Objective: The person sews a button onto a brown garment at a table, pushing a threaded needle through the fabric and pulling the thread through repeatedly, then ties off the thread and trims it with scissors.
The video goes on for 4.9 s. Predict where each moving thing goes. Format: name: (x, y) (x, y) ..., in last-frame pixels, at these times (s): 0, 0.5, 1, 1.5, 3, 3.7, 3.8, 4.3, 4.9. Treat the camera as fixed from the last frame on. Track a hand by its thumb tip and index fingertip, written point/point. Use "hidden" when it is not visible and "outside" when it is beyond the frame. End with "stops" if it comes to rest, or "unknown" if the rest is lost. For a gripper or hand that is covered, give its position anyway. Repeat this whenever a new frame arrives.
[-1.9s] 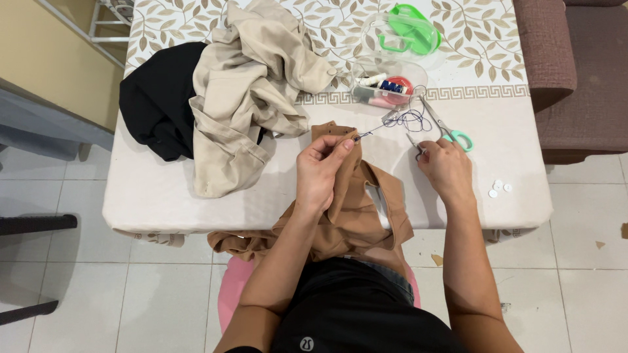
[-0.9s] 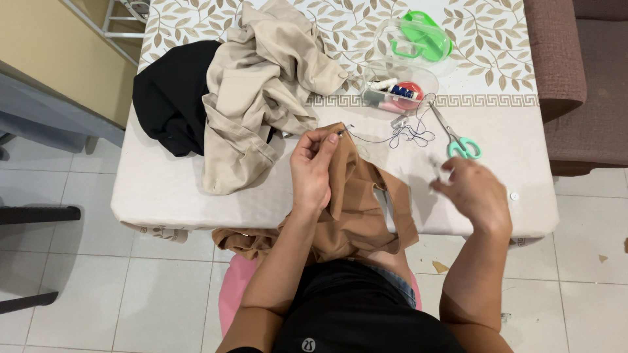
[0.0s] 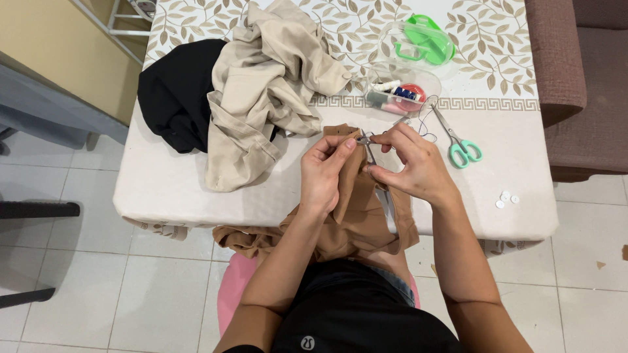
small silver scissors: (369, 150) (369, 153) (366, 150) (396, 141) (406, 184) stops
dark blue thread with needle: (422, 129) (418, 129) (417, 129) (406, 127) (413, 133) (369, 145) (367, 155) (372, 142) (409, 128)
left hand: (349, 142)/(350, 141) (348, 142)/(351, 138) (348, 143)/(351, 137) (348, 144)/(347, 135) (335, 148)/(334, 139) (350, 167)/(352, 157) (359, 171)/(361, 159) (370, 153)/(369, 130) (359, 136)/(363, 130)
right hand: (369, 168)/(374, 139) (373, 169)/(374, 143) (369, 167)/(370, 140) (393, 157)/(410, 140) (419, 102)/(420, 103) (374, 134)/(374, 129) (371, 143)/(368, 138) (375, 140)/(372, 135) (372, 157)/(373, 149)

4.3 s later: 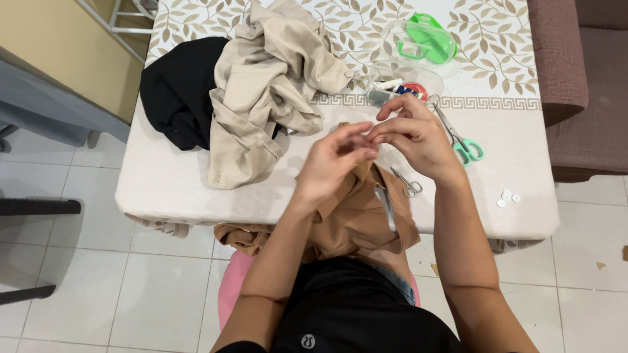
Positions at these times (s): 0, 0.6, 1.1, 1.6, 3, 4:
dark blue thread with needle: (373, 140) (409, 126) (388, 133) (373, 125) (360, 124) (361, 121)
left hand: (371, 152)/(369, 129) (360, 135)/(363, 129) (332, 127)/(336, 124) (339, 142)/(341, 140) (311, 94)/(309, 94) (314, 100)/(316, 103)
right hand: (375, 139)/(372, 133) (373, 155)/(373, 147) (396, 149)/(389, 145) (418, 129)/(410, 128) (367, 162)/(384, 165) (407, 152)/(423, 153)

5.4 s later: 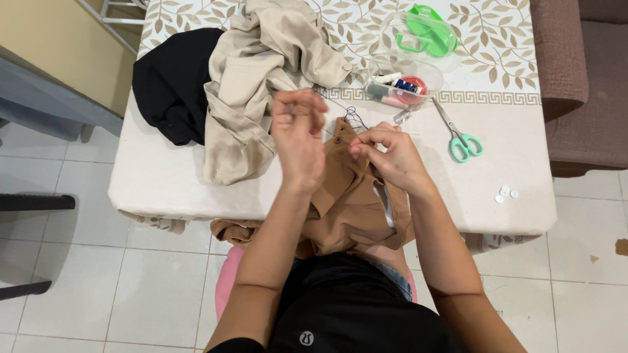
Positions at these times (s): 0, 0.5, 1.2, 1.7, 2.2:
dark blue thread with needle: (351, 116) (355, 120) (383, 124) (412, 158) (450, 156)
left hand: (304, 96)/(305, 98) (274, 89)/(274, 93) (257, 96)/(258, 94) (278, 105)/(281, 102) (257, 107)/(248, 98)
right hand: (355, 150)/(353, 148) (370, 173)/(368, 170) (517, 136)/(539, 124) (434, 131)/(423, 133) (536, 132)/(576, 112)

